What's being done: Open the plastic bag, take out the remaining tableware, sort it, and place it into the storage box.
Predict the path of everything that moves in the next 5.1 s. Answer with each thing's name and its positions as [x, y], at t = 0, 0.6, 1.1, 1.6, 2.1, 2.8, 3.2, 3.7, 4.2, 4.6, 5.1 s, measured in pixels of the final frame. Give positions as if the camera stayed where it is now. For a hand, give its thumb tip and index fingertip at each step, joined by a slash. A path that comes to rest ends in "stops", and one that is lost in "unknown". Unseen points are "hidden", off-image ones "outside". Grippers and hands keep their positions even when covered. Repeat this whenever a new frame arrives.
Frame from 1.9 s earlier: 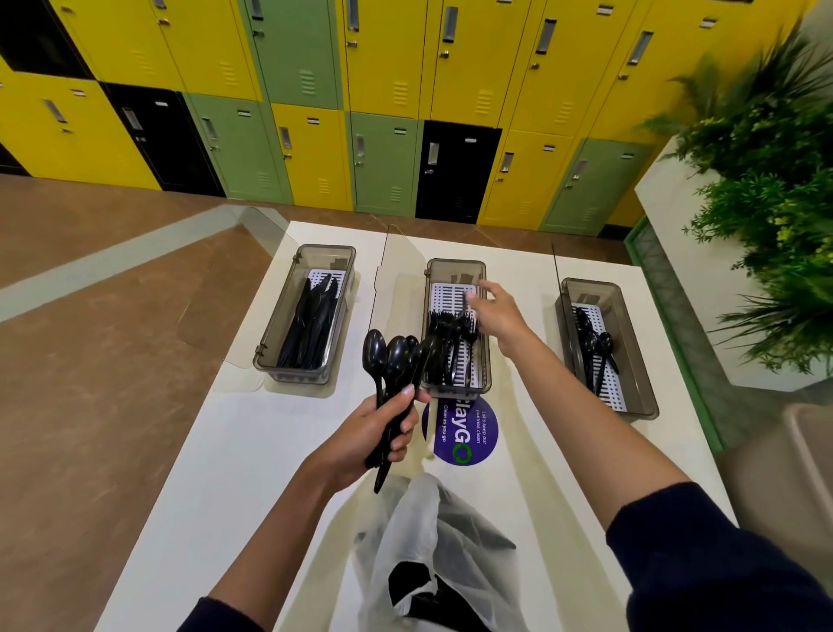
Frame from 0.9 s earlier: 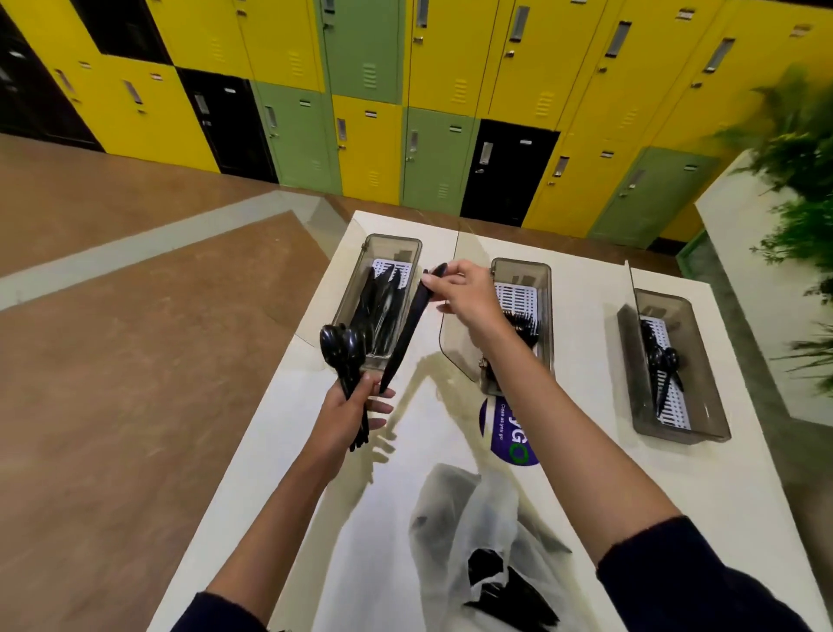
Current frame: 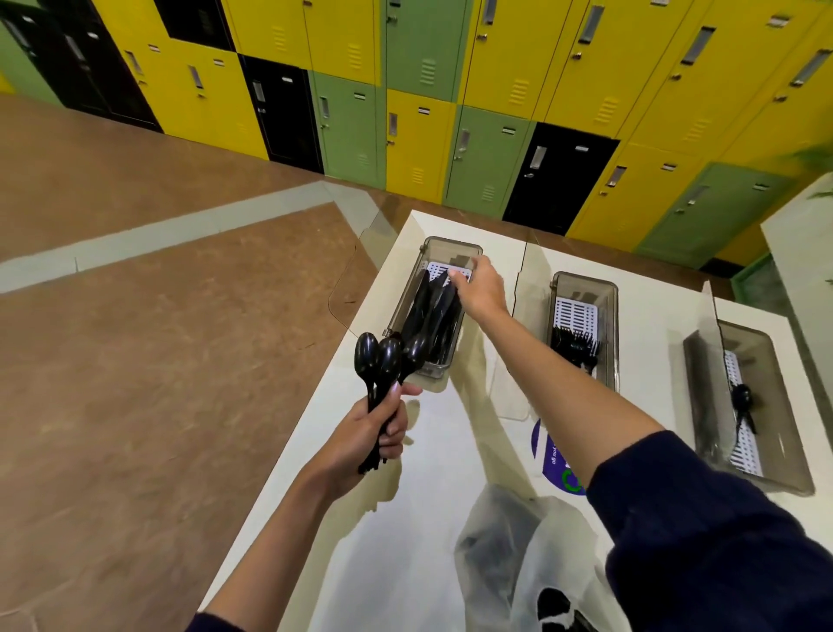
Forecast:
bunch of black plastic spoons: [381, 388] [492, 435] [619, 508] [681, 550] [721, 496] [770, 462] [779, 473] [812, 514] [831, 528] outside outside
few black plastic spoons: hidden [514, 410] [634, 486] [680, 499] [786, 509] [761, 414] hidden hidden hidden hidden hidden
few black plastic spoons: hidden hidden hidden hidden hidden hidden hidden hidden hidden [816, 526] [795, 518]
left hand: [400, 384]/[421, 393] [503, 415]/[526, 430] [627, 482]/[638, 514] [694, 523]/[715, 544] [712, 486]/[735, 518] [766, 469]/[749, 460] [762, 474]/[738, 468] [818, 510]/[786, 501] [823, 510]/[817, 499] outside/[831, 502] [822, 491]/[827, 499]
right hand: [452, 270]/[470, 260] [545, 357]/[519, 362] [648, 432]/[649, 434] [726, 467]/[720, 446] outside/[820, 425] [791, 365]/[772, 374] [828, 393]/[776, 395] [796, 475]/[783, 451] outside/[804, 464] outside/[811, 465] [808, 476]/[803, 468]

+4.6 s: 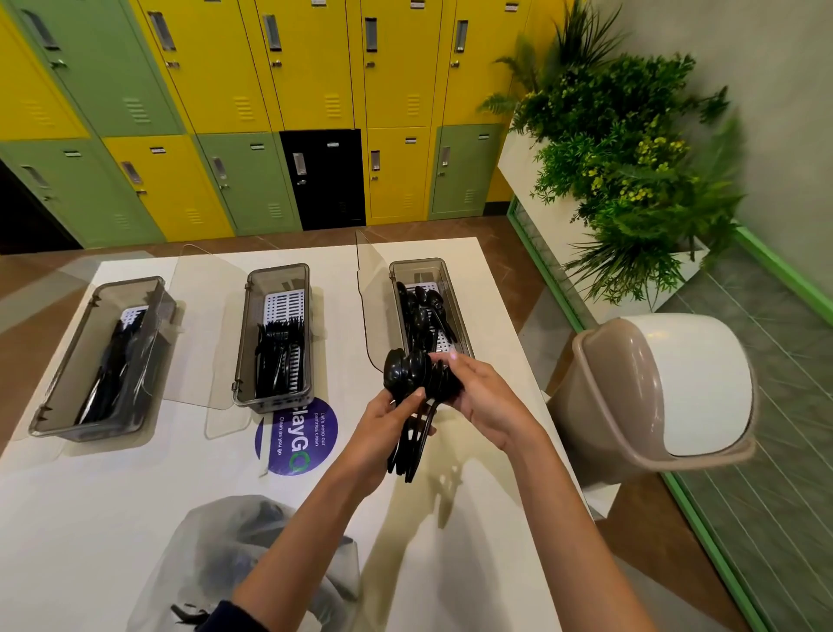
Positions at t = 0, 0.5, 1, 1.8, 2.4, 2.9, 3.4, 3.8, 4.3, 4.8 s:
translucent white plastic bag: [241, 567] [241, 567] [241, 567] [241, 567] [241, 567] [241, 567] [242, 605] [263, 582] [284, 594] [253, 616]
bunch of black plastic spoons: [413, 404] [405, 399] [389, 383] [430, 346] [435, 330] [414, 342] hidden hidden hidden hidden
few black plastic spoons: [429, 407] [433, 405] [438, 323] hidden hidden hidden hidden hidden hidden hidden
bunch of black plastic forks and knives: hidden hidden hidden hidden hidden hidden hidden [225, 587] [248, 584] [258, 581]
left hand: [425, 387]/[432, 382] [420, 377]/[435, 380] [402, 371]/[426, 373] [434, 329]/[451, 352] [426, 336]/[424, 327] [310, 432]/[320, 427] [196, 625]/[214, 577] [158, 583]/[192, 502] [171, 585]/[172, 542] [190, 599]/[187, 545]
right hand: [449, 353]/[423, 358] [433, 367]/[427, 362] [443, 291]/[444, 284] [470, 297]/[451, 307] [457, 324]/[444, 326] [363, 436]/[354, 439] outside [251, 617]/[279, 560] [244, 629]/[262, 550] [225, 631]/[258, 564]

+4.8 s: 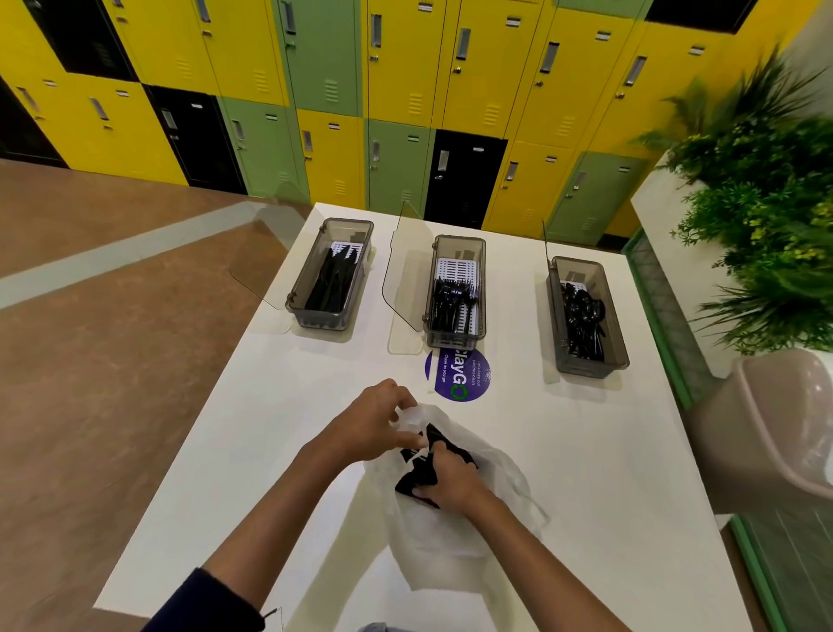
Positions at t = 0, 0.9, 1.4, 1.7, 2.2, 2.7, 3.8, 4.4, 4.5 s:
bunch of black plastic forks and knives: [432, 463] [467, 443] [522, 383] [496, 381] [482, 379] [468, 373] [424, 352] [288, 317] [273, 312]
pair of black plastic knives: hidden hidden hidden hidden hidden hidden [449, 351] [338, 296] [338, 274]
left hand: [428, 439]/[419, 407] [390, 418]/[407, 398] [451, 459]/[475, 409] [503, 400]/[509, 389] [499, 384]/[502, 399] [486, 374]/[486, 397] [443, 344]/[449, 351] [308, 304]/[322, 311] [293, 305]/[304, 312]
right hand: [408, 487]/[427, 453] [463, 456]/[469, 431] [488, 357]/[480, 391] [477, 341]/[463, 379] [459, 345]/[452, 382] [495, 300]/[491, 284] [448, 335]/[449, 329] [345, 275]/[344, 272] [346, 255]/[344, 255]

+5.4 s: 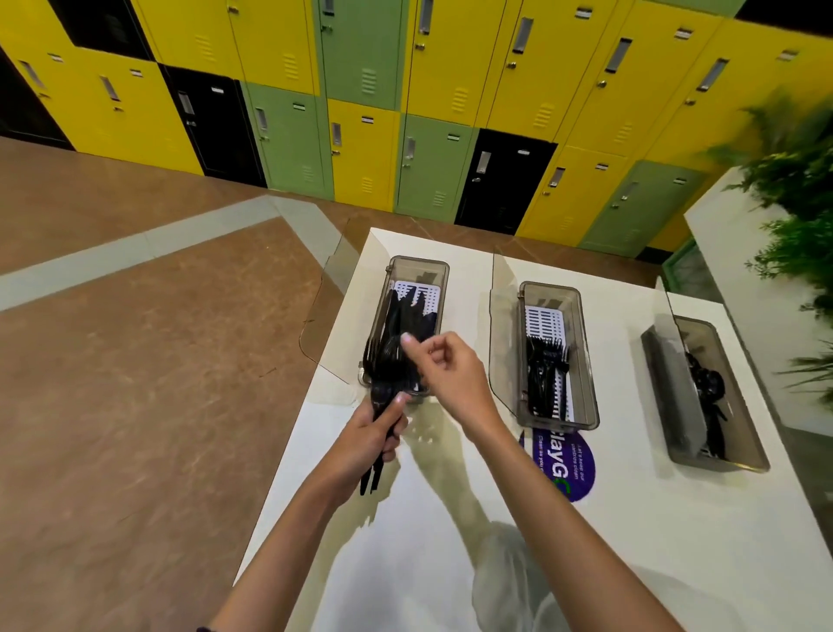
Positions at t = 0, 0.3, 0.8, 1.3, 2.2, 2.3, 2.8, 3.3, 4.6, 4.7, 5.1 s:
bunch of black plastic forks and knives: [381, 407] [436, 427] [515, 442] [536, 428] [523, 429] [506, 427] [411, 391] [368, 361] [539, 463] [560, 474] [602, 520]
black plastic fork: hidden hidden [535, 447] [605, 369] hidden hidden hidden hidden hidden hidden hidden
few black plastic knives: hidden hidden hidden hidden [534, 440] [522, 434] [439, 397] [419, 320] hidden hidden hidden
left hand: [405, 395]/[411, 399] [460, 416]/[459, 401] [530, 426]/[545, 432] [551, 422]/[566, 431] [543, 420]/[557, 421] [526, 418]/[541, 417] [432, 391]/[444, 387] [384, 360]/[395, 367] [553, 453]/[558, 467] [573, 465]/[573, 476] [633, 519]/[628, 524]
right hand: [405, 335]/[419, 352] [436, 391]/[455, 383] [550, 411]/[545, 406] [611, 345]/[606, 337] [535, 395]/[540, 397] [523, 391]/[529, 391] [447, 351]/[446, 353] [431, 285]/[436, 282] [561, 423]/[562, 417] [586, 438]/[590, 422] [607, 475]/[617, 474]

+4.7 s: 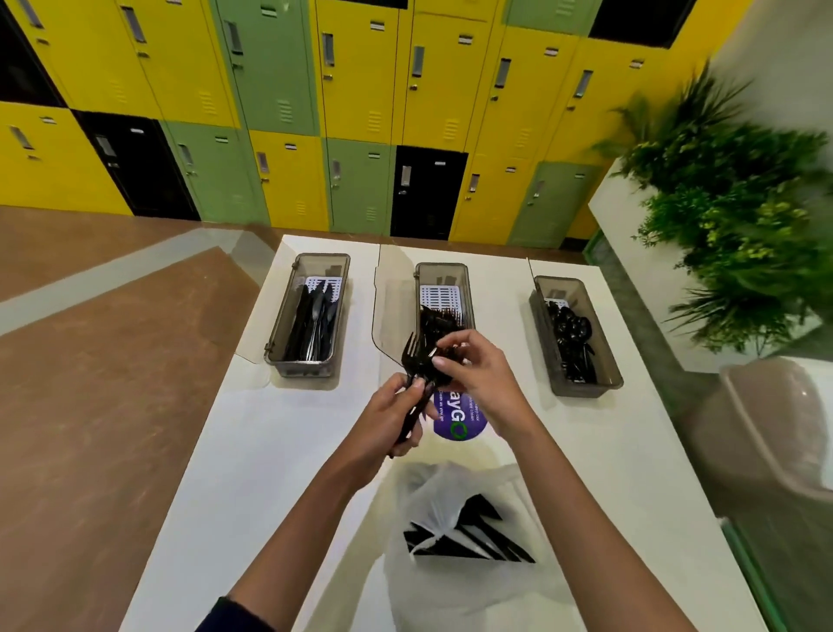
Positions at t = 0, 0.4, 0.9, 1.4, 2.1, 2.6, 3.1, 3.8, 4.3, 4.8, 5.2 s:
translucent white plastic bag: [469, 541] [469, 541] [469, 541] [469, 541] [469, 541] [469, 541] [469, 541] [479, 519] [479, 527] [489, 535] [492, 521]
bunch of black plastic forks and knives: [415, 391] [456, 425] [455, 419] [449, 355] [447, 333] [469, 328] hidden hidden hidden hidden hidden
bunch of mixed black plastic cutlery: [469, 534] [469, 534] [469, 534] [469, 534] [469, 534] [469, 534] [469, 534] [469, 538] [455, 533] [503, 554] [461, 506]
left hand: [423, 381]/[430, 393] [473, 415]/[474, 422] [459, 400]/[471, 401] [448, 340]/[460, 345] [439, 331]/[439, 325] [454, 317]/[459, 304] [516, 502]/[512, 484] [426, 513]/[460, 477] [424, 516]/[477, 454] [468, 523]/[505, 464] [466, 507]/[477, 449]
right hand: [435, 360]/[439, 348] [464, 392]/[472, 391] [484, 384]/[471, 372] [459, 319]/[459, 314] [461, 298]/[457, 289] [508, 302]/[497, 295] [536, 437]/[521, 441] [484, 538]/[491, 517] [467, 532]/[467, 506] [456, 542]/[459, 500] [454, 526]/[455, 511]

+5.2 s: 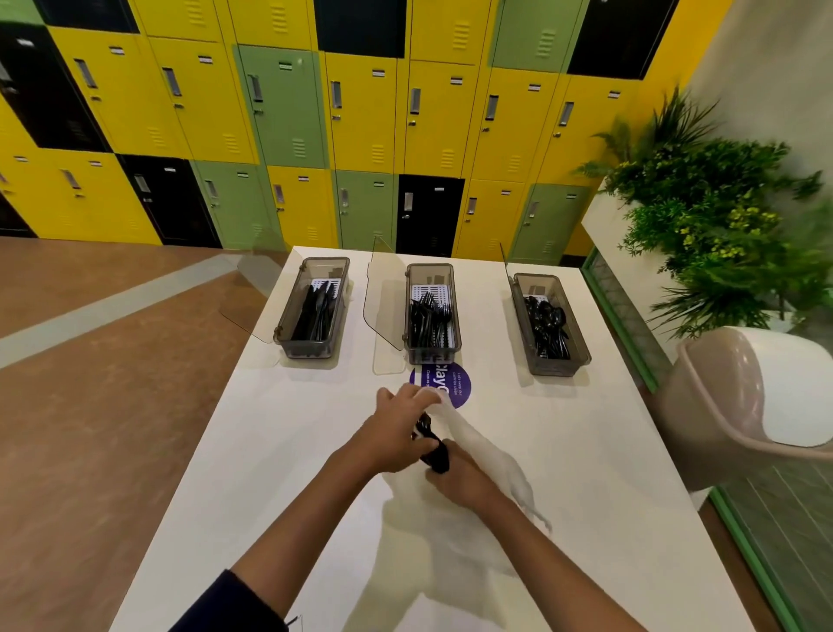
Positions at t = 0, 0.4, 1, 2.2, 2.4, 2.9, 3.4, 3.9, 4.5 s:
translucent white plastic bag: [469, 476] [443, 466] [436, 440] [451, 504] stops
bunch of mixed black plastic cutlery: [436, 453] [452, 453] [477, 377] [445, 381] [442, 380] [429, 367] [432, 363] [444, 349] [471, 333]
pair of black plastic spoons: hidden hidden hidden hidden hidden [453, 348] [489, 361] [494, 340] [554, 333]
left hand: [432, 436]/[443, 392] [378, 447]/[399, 398] [392, 453]/[424, 408] [468, 378]/[477, 403] [466, 381]/[459, 399] [446, 357]/[450, 381] [451, 361]/[451, 378] [459, 337]/[470, 355] [486, 327]/[480, 348]
right hand: [429, 469]/[432, 460] [442, 485]/[438, 464] [447, 378]/[443, 386] [426, 357]/[405, 377] [429, 347]/[405, 368] [460, 341]/[444, 357] [485, 317]/[479, 333] [483, 311]/[481, 328] [542, 318]/[550, 321]

